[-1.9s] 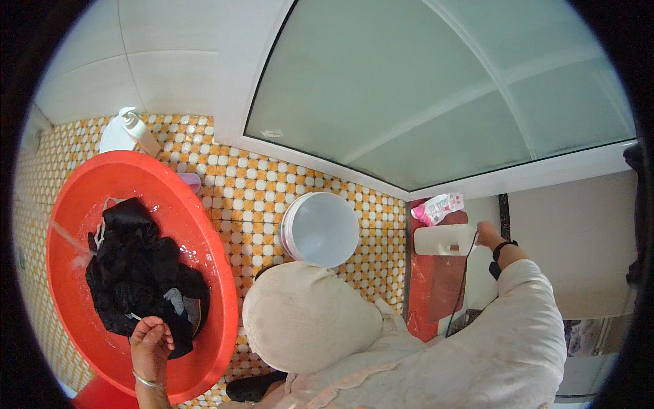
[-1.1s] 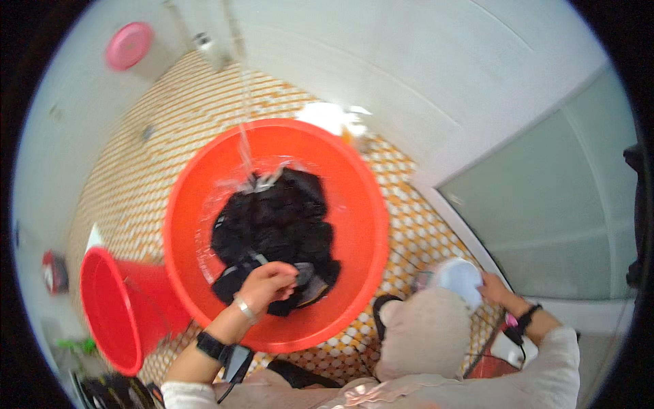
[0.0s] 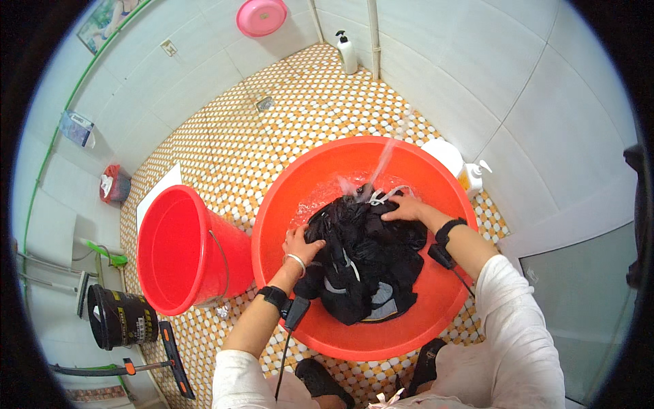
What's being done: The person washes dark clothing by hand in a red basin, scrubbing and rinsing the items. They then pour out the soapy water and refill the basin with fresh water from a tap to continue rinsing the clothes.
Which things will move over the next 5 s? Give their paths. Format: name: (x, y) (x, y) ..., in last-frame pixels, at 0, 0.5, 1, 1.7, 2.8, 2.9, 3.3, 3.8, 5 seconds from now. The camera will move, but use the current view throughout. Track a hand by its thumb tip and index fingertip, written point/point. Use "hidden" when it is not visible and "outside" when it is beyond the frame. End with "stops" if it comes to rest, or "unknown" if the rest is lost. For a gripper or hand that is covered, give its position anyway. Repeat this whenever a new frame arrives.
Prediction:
black printed shirt with gray trim: (368, 297) (366, 311) (339, 318) (346, 312) (339, 355) (339, 355) hidden hidden hidden
black shorts with white drawstring: (363, 237) (368, 258) (386, 292) (392, 286) (368, 261) (370, 269) (380, 303) (391, 304) (388, 308)
left hand: (325, 244)/(305, 225) (343, 277)/(339, 255) (350, 314)/(350, 304) (347, 320)/(339, 307) (301, 304)/(268, 278) (308, 326)/(275, 295) (336, 335)/(351, 308) (374, 309)/(380, 287) (332, 221)/(314, 200)
right hand: (382, 220)/(386, 202) (384, 263)/(379, 256) (422, 304)/(418, 295) (414, 262)/(401, 242) (465, 253)/(447, 223) (462, 263)/(442, 235) (388, 331)/(397, 306) (383, 272)/(377, 271) (391, 188)/(396, 183)

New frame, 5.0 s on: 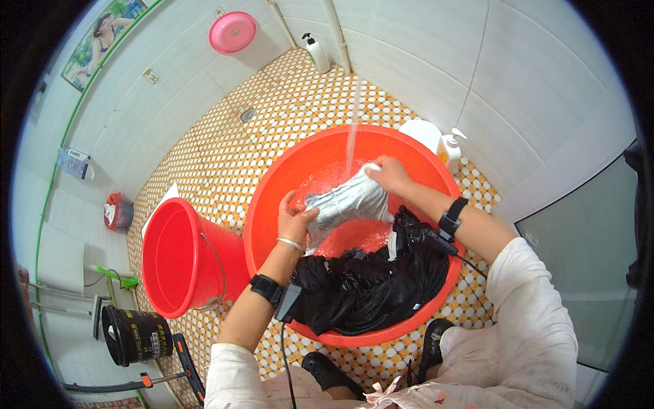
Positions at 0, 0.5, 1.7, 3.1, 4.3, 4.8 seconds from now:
light gray underwear: (349, 201) (338, 224) (296, 241) (330, 228) (311, 200) (334, 209)
left hand: (314, 211)/(296, 194) (304, 225)/(309, 229) (297, 231)/(310, 227) (310, 210)/(328, 204) (246, 195)/(254, 197) (272, 211)/(266, 209)
right hand: (367, 171)/(373, 167) (335, 221)/(333, 211) (294, 253)/(295, 236) (324, 205)/(331, 203) (356, 189)/(351, 178) (370, 185)/(368, 172)

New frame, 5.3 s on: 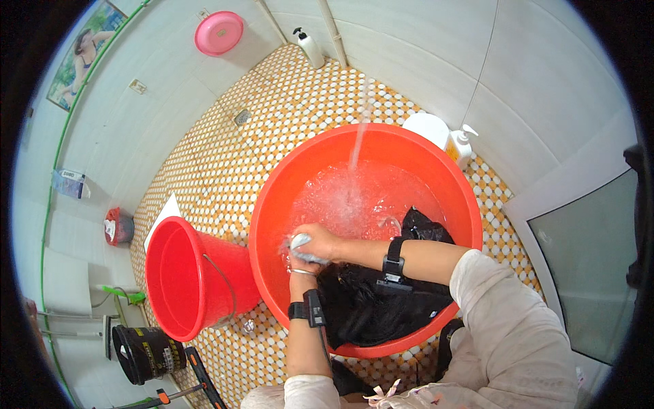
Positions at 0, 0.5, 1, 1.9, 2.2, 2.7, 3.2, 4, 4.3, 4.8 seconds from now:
light gray underwear: (304, 248) (344, 226) (313, 251) (342, 248) (302, 258) (350, 220) (303, 265) (352, 234) (337, 253) (360, 223)
left hand: (288, 238)/(310, 232) (312, 229)/(320, 226) (302, 237)/(322, 232) (312, 241)/(329, 249) (301, 253)/(311, 243) (307, 237)/(323, 238) (297, 250)/(312, 243) (320, 234)/(334, 237) (329, 235)/(338, 232) (351, 225)/(367, 213)
right hand: (295, 252)/(292, 243) (350, 205)/(355, 200) (304, 252)/(298, 246) (331, 243)/(327, 231) (290, 269)/(292, 260) (374, 193)/(382, 188) (292, 261)/(292, 255) (355, 229)/(348, 223) (349, 269)/(339, 263) (361, 199)/(339, 213)

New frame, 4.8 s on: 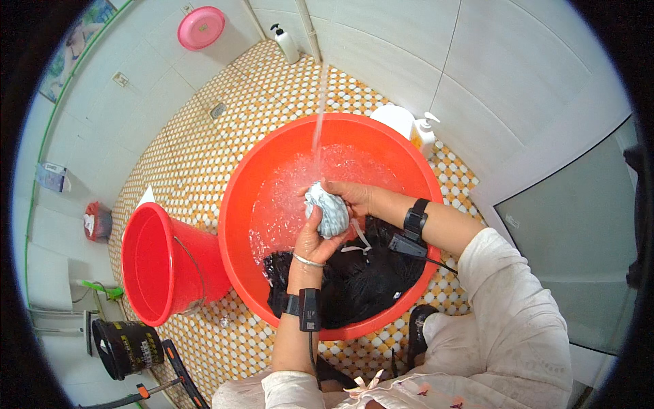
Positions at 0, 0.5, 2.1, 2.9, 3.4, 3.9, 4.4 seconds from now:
light gray underwear: (327, 211) (339, 223) hidden hidden hidden (184, 276) (184, 276)
black printed shirt with gray trim: hidden hidden (321, 252) (326, 251) (289, 174) (318, 210) (319, 210)
black shorts with white drawstring: (363, 281) (363, 281) (363, 281) (349, 292) (347, 280) stops
left hand: (311, 206)/(328, 196) (349, 223)/(347, 211) (334, 274)/(326, 251) (323, 294)/(322, 290) (319, 211)/(311, 184) (300, 222)/(301, 227) (305, 223)/(308, 224)
right hand: (321, 181)/(302, 196) (306, 207)/(306, 199) (358, 228)/(349, 225) (333, 248)/(329, 251) (262, 135)/(253, 141) unknown

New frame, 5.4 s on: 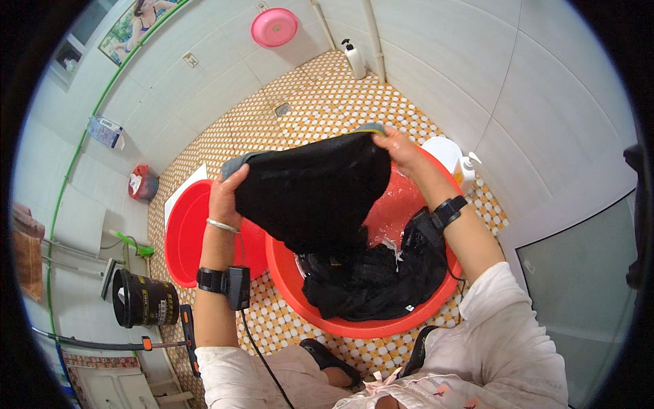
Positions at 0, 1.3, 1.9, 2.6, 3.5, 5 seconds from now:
black printed shirt with gray trim: (312, 194) (352, 233) (348, 233) (366, 224) (320, 161) (368, 227)
left hand: (246, 167)/(251, 159) (312, 300)/(315, 293) (332, 287)/(331, 278) (353, 236)/(361, 209) (243, 115)/(254, 120) (332, 208)/(341, 205)
right hand: (370, 138)/(362, 134) (417, 263)/(412, 257) (402, 232)/(401, 228) (345, 249)/(349, 244) (338, 94)/(344, 103) (337, 207)/(336, 199)

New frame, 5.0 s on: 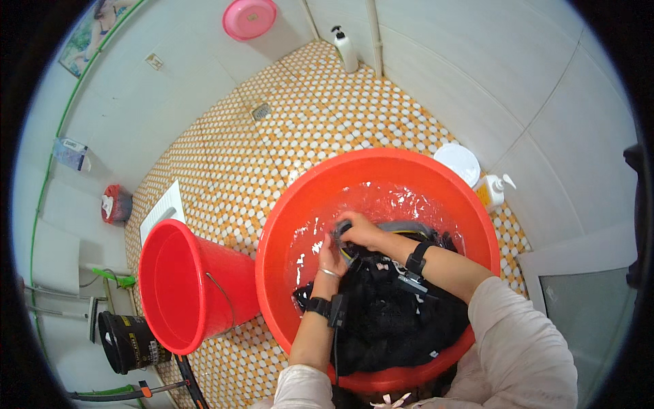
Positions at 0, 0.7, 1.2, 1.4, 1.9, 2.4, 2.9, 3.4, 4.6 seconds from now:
black printed shirt with gray trim: (376, 256) (367, 247) (371, 257) (371, 259) (364, 249) (361, 260) (352, 264) (323, 262) (354, 258)
left hand: (330, 235)/(341, 230) (313, 239)/(328, 235) (327, 236)/(342, 234) (327, 229)/(345, 228) (307, 234)/(325, 230) (326, 245)/(335, 252) (331, 236)/(335, 229) (238, 245)/(262, 230) (327, 230)/(345, 225)
right hand: (339, 237)/(336, 226) (378, 192)/(390, 191) (309, 254)/(314, 250) (353, 215)/(353, 214) (311, 253)/(310, 249) (353, 203)/(363, 203) (349, 265)/(323, 252) (386, 234)/(369, 223) (334, 208)/(345, 210)

